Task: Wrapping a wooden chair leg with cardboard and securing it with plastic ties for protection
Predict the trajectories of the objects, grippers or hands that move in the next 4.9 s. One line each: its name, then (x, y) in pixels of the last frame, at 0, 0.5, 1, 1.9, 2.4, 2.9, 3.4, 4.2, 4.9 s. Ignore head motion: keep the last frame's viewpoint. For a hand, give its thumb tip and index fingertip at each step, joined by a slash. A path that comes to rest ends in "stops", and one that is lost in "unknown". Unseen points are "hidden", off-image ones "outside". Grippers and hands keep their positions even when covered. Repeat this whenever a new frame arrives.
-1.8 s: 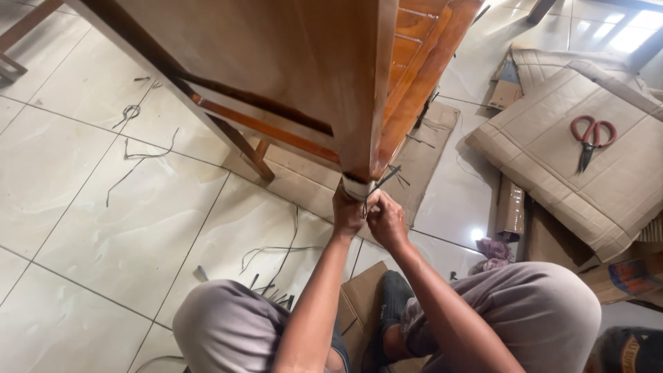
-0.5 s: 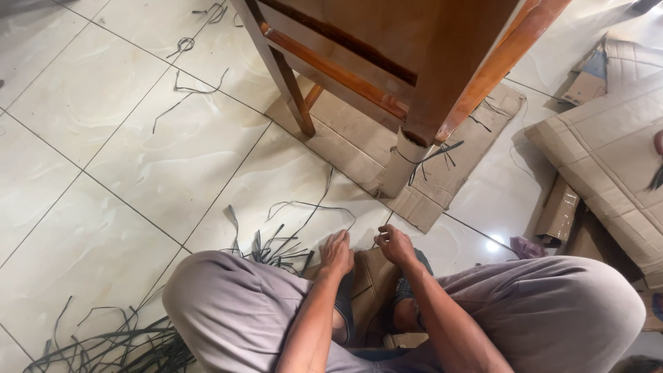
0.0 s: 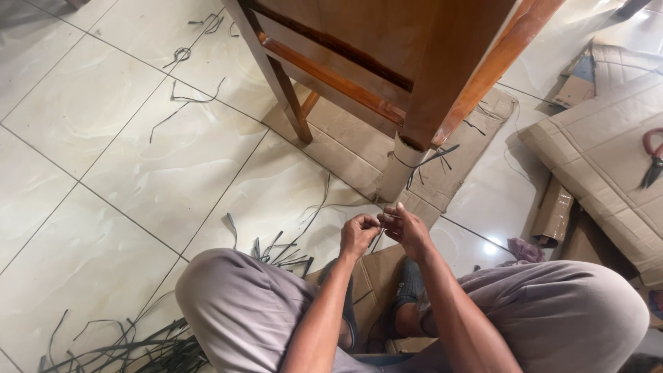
black plastic tie: (376, 219) (405, 215) (417, 208) (421, 175) (399, 165) (399, 186) (405, 196) (400, 197) (399, 197)
left hand: (381, 230)/(380, 224) (401, 212)/(403, 204) (402, 197)/(404, 197) (386, 161)/(388, 149) (386, 160)/(389, 162) (390, 187)/(386, 185) (407, 198)/(406, 197) (400, 203)/(405, 205) (395, 198)/(397, 196)
right hand: (399, 203)/(387, 209) (407, 215)/(410, 222) (431, 209)/(436, 197) (475, 168)/(466, 172) (406, 160)/(407, 167) (420, 175)/(418, 177) (412, 200)/(408, 200) (401, 192)/(405, 188) (400, 195)/(404, 198)

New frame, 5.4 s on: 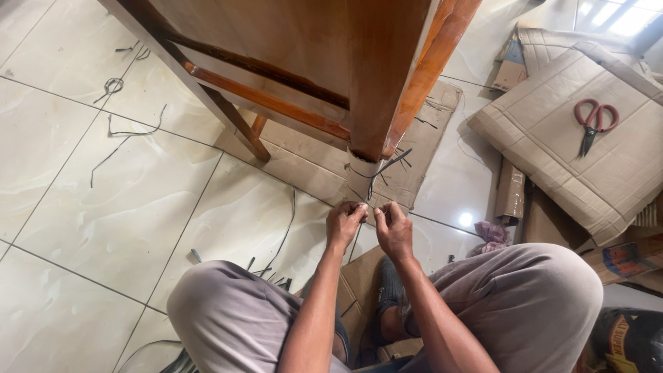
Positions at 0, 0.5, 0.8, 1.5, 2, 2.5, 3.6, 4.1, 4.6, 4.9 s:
right hand: (376, 211)/(378, 215) (373, 222)/(374, 221) (368, 205)/(374, 202) (366, 207)/(365, 205) (364, 209)/(366, 210) (366, 207)/(364, 208) (386, 191)/(384, 192) (366, 216)/(366, 219) (365, 200)/(371, 204) (365, 199)/(371, 201)

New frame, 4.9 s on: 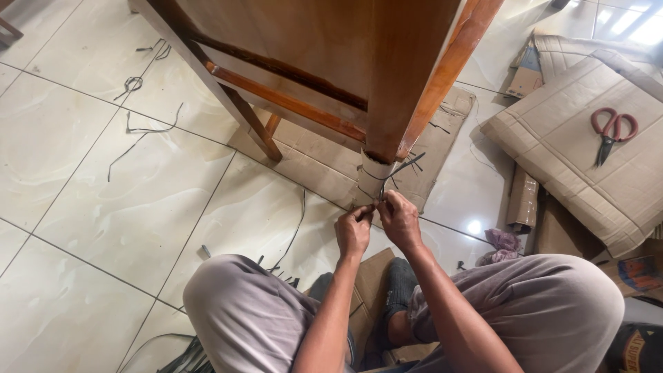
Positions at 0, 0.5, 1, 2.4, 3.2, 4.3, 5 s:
left hand: (371, 213)/(374, 206) (368, 206)/(366, 207) (369, 201)/(367, 202) (370, 215)/(371, 214) (360, 206)/(361, 208) (357, 198)/(361, 203) (373, 208)/(373, 210)

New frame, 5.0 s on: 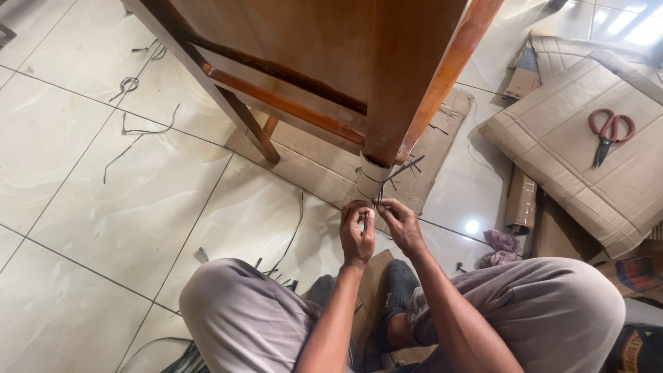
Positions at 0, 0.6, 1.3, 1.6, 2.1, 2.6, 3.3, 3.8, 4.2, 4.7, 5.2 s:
left hand: (371, 210)/(372, 212) (366, 205)/(374, 199) (372, 200)/(373, 199) (371, 200)/(372, 199) (371, 201)/(372, 199) (371, 203)/(371, 202) (365, 201)/(365, 202) (360, 199)/(360, 200) (357, 195)/(356, 197) (354, 197)/(358, 198) (379, 210)/(379, 207)
right hand: (377, 205)/(372, 202) (373, 205)/(374, 204) (377, 204)/(379, 204) (380, 204)/(386, 204) (379, 206)/(376, 205) (377, 204)/(378, 205) (382, 204)/(384, 204) (390, 200)/(392, 203) (392, 200)/(393, 205) (403, 201)/(404, 204) (380, 227)/(380, 232)

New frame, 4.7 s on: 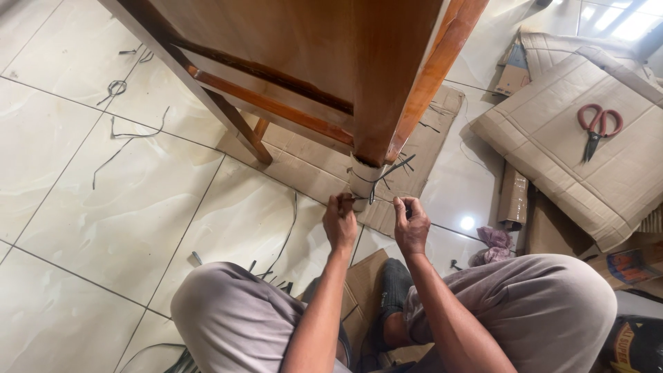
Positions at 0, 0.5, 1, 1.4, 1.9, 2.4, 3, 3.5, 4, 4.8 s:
red-handled scissors: (597, 131) (597, 131) (597, 131) (597, 131) (597, 131) (597, 131) (597, 131) (599, 143) (522, 179) (434, 246)
left hand: (347, 198)/(351, 198) (372, 209)/(372, 207) (390, 217)/(388, 218) (388, 243)/(376, 236) (423, 252)/(419, 245) (475, 246)/(476, 239) (440, 231)/(433, 212) (449, 237)/(439, 215) (463, 194)/(461, 207) (398, 255)/(417, 248)
right hand: (396, 200)/(397, 203) (374, 227)/(374, 231) (406, 237)/(407, 236) (428, 241)/(428, 240) (446, 238)/(444, 236) (526, 224)/(525, 221) (571, 182)/(587, 183) (569, 171)/(564, 182) (484, 210)/(479, 212) (434, 256)/(430, 246)

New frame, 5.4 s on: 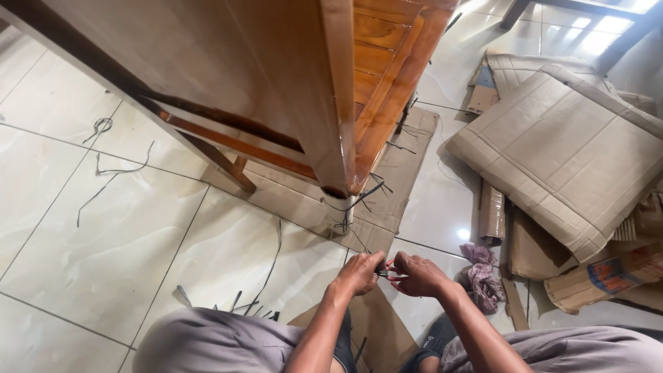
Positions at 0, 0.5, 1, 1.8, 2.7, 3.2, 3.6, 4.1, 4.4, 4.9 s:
red-handled scissors: (387, 270) (413, 269) (388, 259) (374, 256) (475, 272) (487, 273) (489, 284) hidden hidden hidden
left hand: (373, 275)/(379, 269) (358, 230)/(352, 228) (345, 234)/(347, 236) (339, 244)/(342, 240) (455, 289)/(454, 283) (454, 284)/(452, 270) (425, 260)/(422, 253) (338, 256)/(339, 251) (304, 274)/(304, 269) (260, 290)/(257, 281)
right hand: (396, 283)/(397, 268) (407, 281)/(411, 274) (384, 273)/(389, 265) (372, 267)/(380, 262) (469, 273)/(480, 278) (481, 278)/(494, 284) (442, 243)/(446, 242) (346, 243)/(346, 242) (308, 267)/(310, 266) (314, 283)/(316, 280)

